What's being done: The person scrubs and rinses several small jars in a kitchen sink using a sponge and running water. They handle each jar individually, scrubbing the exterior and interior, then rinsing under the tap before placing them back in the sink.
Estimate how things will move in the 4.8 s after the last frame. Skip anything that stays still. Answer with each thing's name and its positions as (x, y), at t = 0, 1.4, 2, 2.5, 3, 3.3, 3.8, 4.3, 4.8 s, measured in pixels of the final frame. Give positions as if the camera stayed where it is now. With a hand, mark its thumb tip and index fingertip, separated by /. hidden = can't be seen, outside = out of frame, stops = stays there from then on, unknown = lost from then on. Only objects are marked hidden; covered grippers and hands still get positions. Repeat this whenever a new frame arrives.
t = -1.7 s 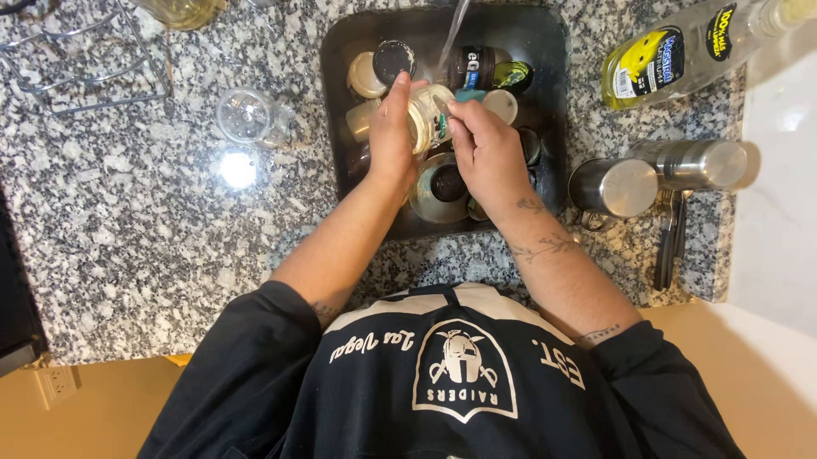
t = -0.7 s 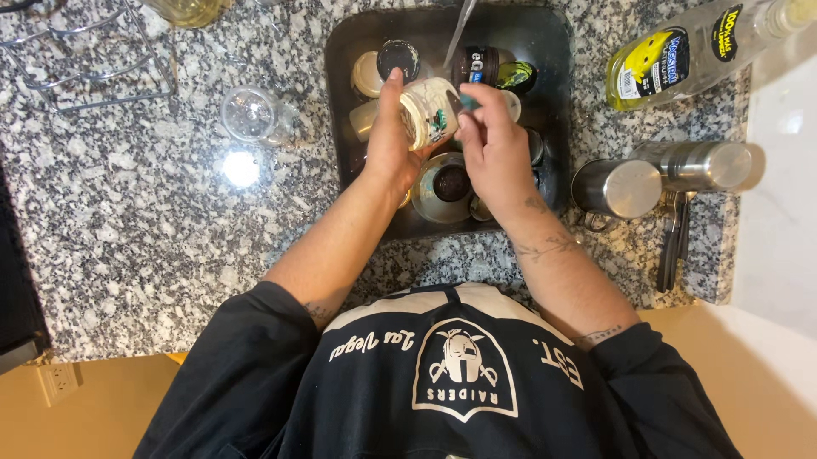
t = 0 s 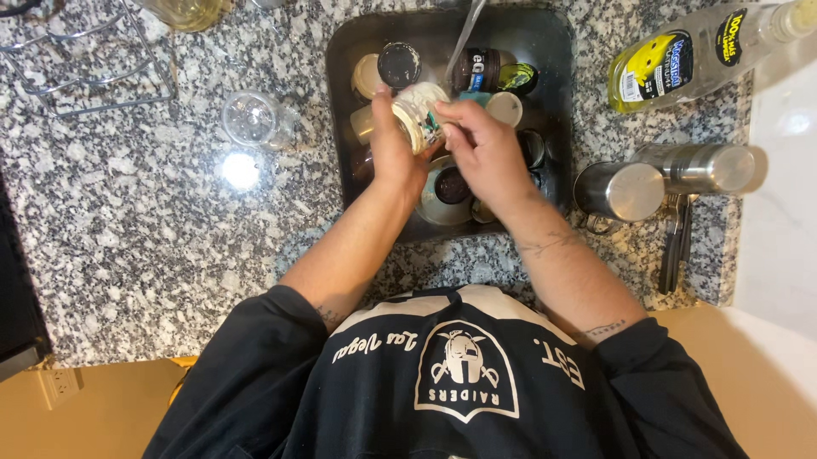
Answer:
small cream-colored jar with peeling label: (420, 116) (429, 100) (442, 57) (432, 62) (437, 80) (426, 76) (431, 112) (432, 99) (431, 105)
small kitchen knife: (438, 115) (463, 110) (481, 109) (478, 98) (475, 87) (473, 80) (460, 104) (447, 103) (452, 102)
left hand: (383, 90)/(416, 94) (399, 61)/(419, 70) (427, 15)/(425, 19) (389, 15)/(432, 41) (395, 38)/(444, 65) (388, 45)/(439, 65) (431, 82)/(401, 74) (438, 60)/(437, 81) (436, 62)/(425, 81)
right hand: (444, 133)/(436, 112) (443, 122)/(446, 101) (469, 123)/(468, 120) (478, 20)/(491, 6) outside (482, 87)/(482, 93) (467, 108)/(468, 111) (458, 118)/(460, 117) (452, 110)/(461, 110)

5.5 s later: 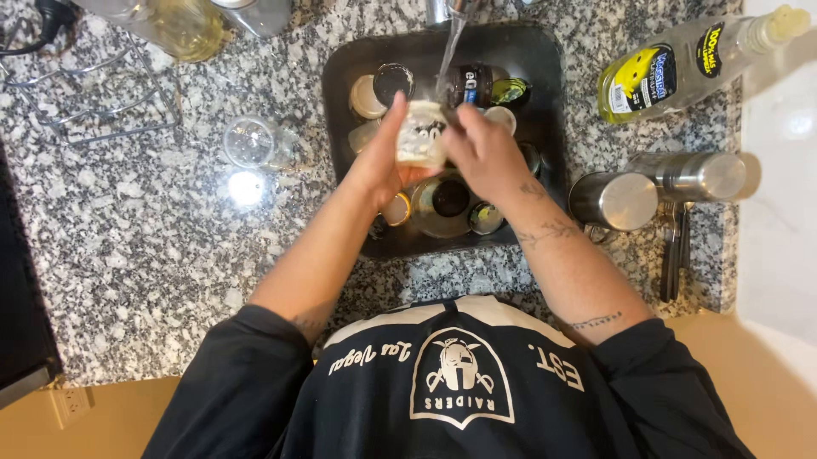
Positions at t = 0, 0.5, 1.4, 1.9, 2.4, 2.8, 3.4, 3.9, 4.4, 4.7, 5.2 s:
small cream-colored jar with peeling label: (421, 134) (424, 153) (422, 151) (422, 151) (421, 150) (420, 146) (420, 145) (423, 149) (419, 151) (416, 150) (414, 146)
small kitchen knife: (449, 120) (445, 144) (446, 145) (444, 146) (444, 145) (440, 142) (453, 144) (452, 146) (447, 146) stops
left hand: (403, 95)/(433, 124) (397, 121)/(424, 145) (395, 114)/(423, 139) (394, 113)/(427, 139) (394, 113)/(428, 140) (391, 111)/(430, 137) (397, 111)/(437, 135) (402, 117)/(436, 142) (401, 117)/(435, 143) (393, 115)/(431, 141) (384, 116)/(424, 132)
right hand: (438, 136)/(449, 132) (411, 183)/(449, 142) (414, 180)/(451, 141) (414, 182)/(453, 138) (413, 180)/(453, 140) (408, 175)/(443, 141) (408, 184)/(455, 132) (414, 185)/(459, 136) (413, 181)/(452, 135) (414, 174)/(448, 146) (402, 184)/(442, 140)

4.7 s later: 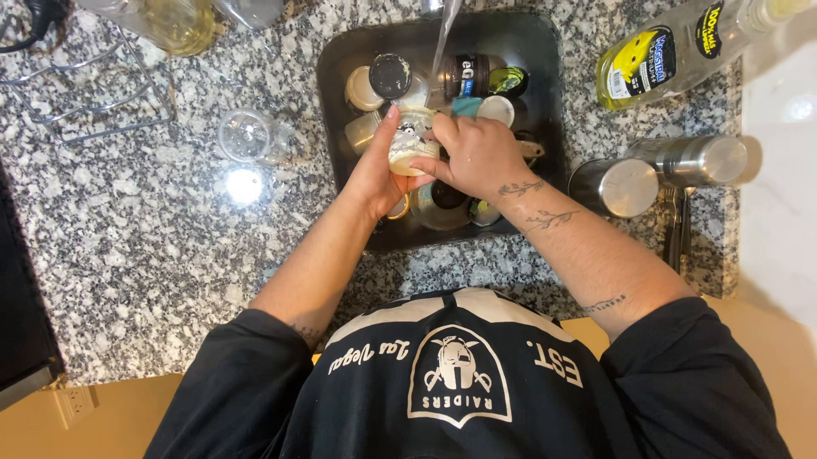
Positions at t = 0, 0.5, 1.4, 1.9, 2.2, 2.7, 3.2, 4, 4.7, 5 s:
small cream-colored jar with peeling label: (414, 140) (411, 136) (414, 138) (410, 143) (411, 134) (433, 91) (416, 98) (419, 121) stops
small kitchen knife: (435, 136) (439, 136) hidden hidden (444, 118) (476, 102) (449, 95) (448, 115) (439, 124) (440, 122)
left hand: (389, 104)/(428, 131) (380, 106)/(421, 122) (388, 113)/(416, 118) (384, 120)/(415, 128) (384, 110)/(408, 113) (430, 69)/(424, 58) (419, 74)/(410, 70) (422, 108)/(411, 87) (436, 133)/(411, 96) (436, 127)/(415, 96)
right hand: (412, 165)/(445, 135) (399, 175)/(439, 129) (400, 169)/(440, 123) (399, 164)/(432, 133) (448, 128)/(454, 131) (479, 107)/(485, 110) (454, 95)/(462, 102) (450, 122)/(468, 131) (443, 130)/(456, 130) (443, 132)/(449, 124)

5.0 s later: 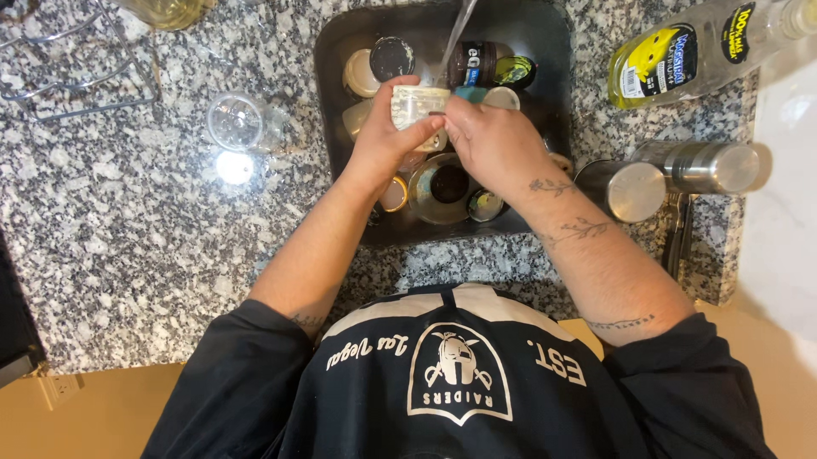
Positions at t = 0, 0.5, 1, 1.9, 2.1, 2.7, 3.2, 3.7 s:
small cream-colored jar with peeling label: (420, 115) (413, 115) (412, 123) (418, 120) (413, 122) (417, 136) (407, 136) (395, 134)
small kitchen knife: (443, 113) (449, 109) (435, 119) (452, 115) (462, 120) (447, 138) (428, 155) (419, 147)
left hand: (439, 120)/(418, 85) (398, 102)/(410, 86) (407, 90)/(420, 90) (409, 105)/(402, 88) (387, 110)/(395, 99) (408, 129)/(392, 101) (429, 159)/(384, 98) (425, 153)/(378, 107)
right hand: (446, 125)/(453, 116) (455, 110)/(450, 107) (444, 119)/(445, 121) (451, 126)/(454, 116) (465, 118)/(468, 115) (461, 145)/(449, 132) (437, 165)/(434, 163) (427, 164)/(427, 155)

